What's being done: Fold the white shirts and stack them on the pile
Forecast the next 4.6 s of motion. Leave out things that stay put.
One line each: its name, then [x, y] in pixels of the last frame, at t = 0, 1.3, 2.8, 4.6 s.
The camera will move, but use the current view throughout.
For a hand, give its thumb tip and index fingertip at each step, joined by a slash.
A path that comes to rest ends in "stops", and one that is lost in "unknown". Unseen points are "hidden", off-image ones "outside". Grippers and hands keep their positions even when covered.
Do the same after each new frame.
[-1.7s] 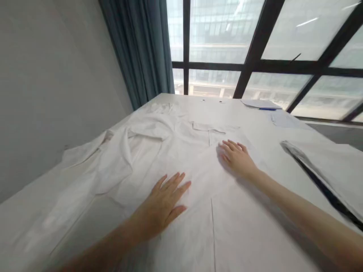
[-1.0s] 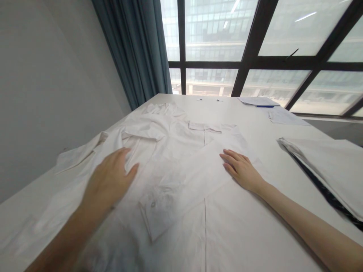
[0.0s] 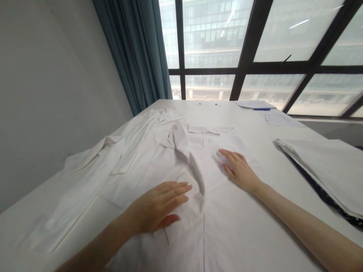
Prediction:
left hand: [180, 217]/[189, 205] [161, 144]/[164, 141] [163, 146]/[169, 144] [181, 132]/[183, 130]
right hand: [224, 164]/[218, 151] [254, 150]/[248, 157] [255, 169]/[267, 180] [263, 200]/[257, 199]

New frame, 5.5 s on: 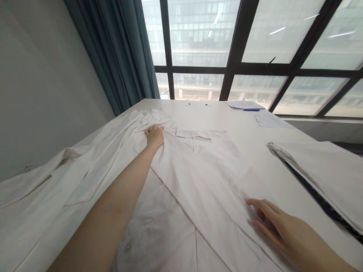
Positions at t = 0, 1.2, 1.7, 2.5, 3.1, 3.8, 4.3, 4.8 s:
white long-sleeved shirt: [192, 202] [192, 205] [193, 206] [195, 206] [196, 208] stops
left hand: [161, 130]/[164, 129] [156, 142]/[151, 143] [152, 145]/[147, 147] [152, 194]/[147, 196] [134, 226]/[130, 231] [182, 164]/[183, 154] [171, 151]/[170, 141] [154, 144]/[153, 140]
right hand: [253, 219]/[247, 209] [246, 150]/[244, 151] [239, 156]/[241, 151] [248, 150]/[242, 148] [244, 154]/[238, 152] [225, 165]/[218, 159] [219, 183]/[211, 172] [232, 188]/[228, 183]

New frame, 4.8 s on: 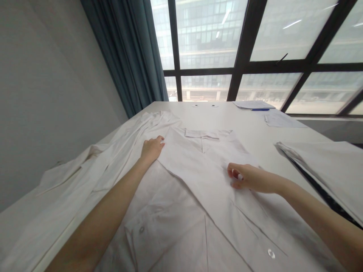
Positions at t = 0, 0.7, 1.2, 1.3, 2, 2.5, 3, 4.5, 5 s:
left hand: [162, 142]/[162, 139] [188, 146]/[184, 137] [180, 142]/[179, 134] [184, 146]/[183, 138] [180, 137]/[174, 132] [196, 175]/[193, 159] [195, 177]/[192, 160] [195, 179]/[192, 161] [181, 219]/[188, 192]
right hand: [235, 184]/[232, 179] [205, 228]/[191, 201] unknown

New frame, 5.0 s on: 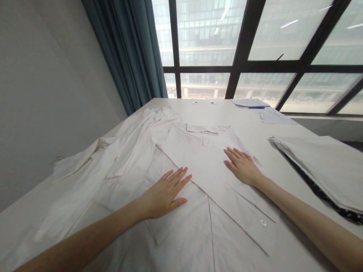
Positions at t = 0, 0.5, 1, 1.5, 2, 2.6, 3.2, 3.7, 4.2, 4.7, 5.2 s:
left hand: [186, 200]/[191, 178] [193, 167]/[195, 158] [195, 177]/[195, 158] [199, 185]/[196, 158] [184, 165]/[180, 149] [160, 145]/[161, 140] [178, 153]/[182, 147] [186, 163]/[183, 150] [184, 162]/[182, 150] [202, 183]/[198, 162] [198, 176]/[199, 162]
right hand: [226, 161]/[225, 151] [215, 195]/[203, 184] [216, 200]/[202, 195] [217, 195]/[205, 190] [217, 198]/[204, 192] [217, 198]/[204, 191] [217, 197]/[205, 192] [217, 197]/[205, 191] [215, 210]/[202, 199] [218, 188]/[212, 175] [218, 188]/[213, 175]

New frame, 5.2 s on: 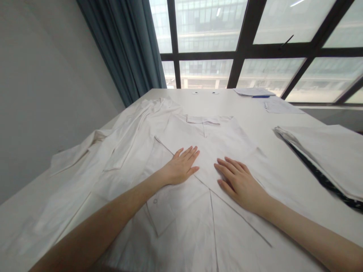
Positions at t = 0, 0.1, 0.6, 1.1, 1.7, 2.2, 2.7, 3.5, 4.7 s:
left hand: [199, 167]/[200, 153] [198, 166]/[200, 153] [202, 175]/[200, 153] [195, 162]/[200, 152] [200, 177]/[199, 152] [199, 167]/[200, 153] [196, 164]/[198, 152] [196, 164]/[197, 150] [193, 143]/[187, 128]
right hand: [220, 180]/[215, 167] [220, 180]/[215, 167] [220, 183]/[208, 173] [219, 188]/[205, 177] [217, 191]/[206, 184] [218, 193]/[205, 189] [223, 178]/[213, 169] stops

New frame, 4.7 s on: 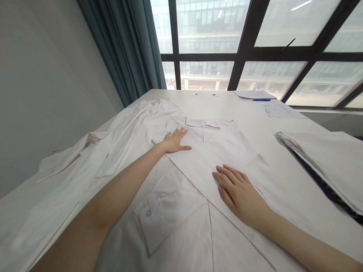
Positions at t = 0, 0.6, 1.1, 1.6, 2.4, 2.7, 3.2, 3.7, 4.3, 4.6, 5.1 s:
white long-sleeved shirt: [204, 186] [204, 186] [204, 186] [204, 186] [203, 179] [206, 187] [206, 207] [204, 209] [203, 190] stops
left hand: [192, 148]/[186, 131] [186, 138]/[177, 124] [183, 129]/[175, 121] [178, 127]/[173, 120] [170, 110]/[167, 108] [147, 137]/[143, 134] [117, 226]/[141, 198] [152, 153]/[151, 154] [151, 136]/[151, 136] [149, 136]/[153, 134] [145, 142]/[148, 135]
right hand: [221, 188]/[213, 176] [222, 188]/[213, 176] [221, 188]/[212, 176] [233, 176]/[224, 164] [240, 110]/[238, 111] [287, 143]/[286, 140] [308, 211]/[293, 207] [260, 162]/[259, 162] [267, 143]/[269, 145] [255, 143]/[256, 139] [263, 149]/[258, 147]

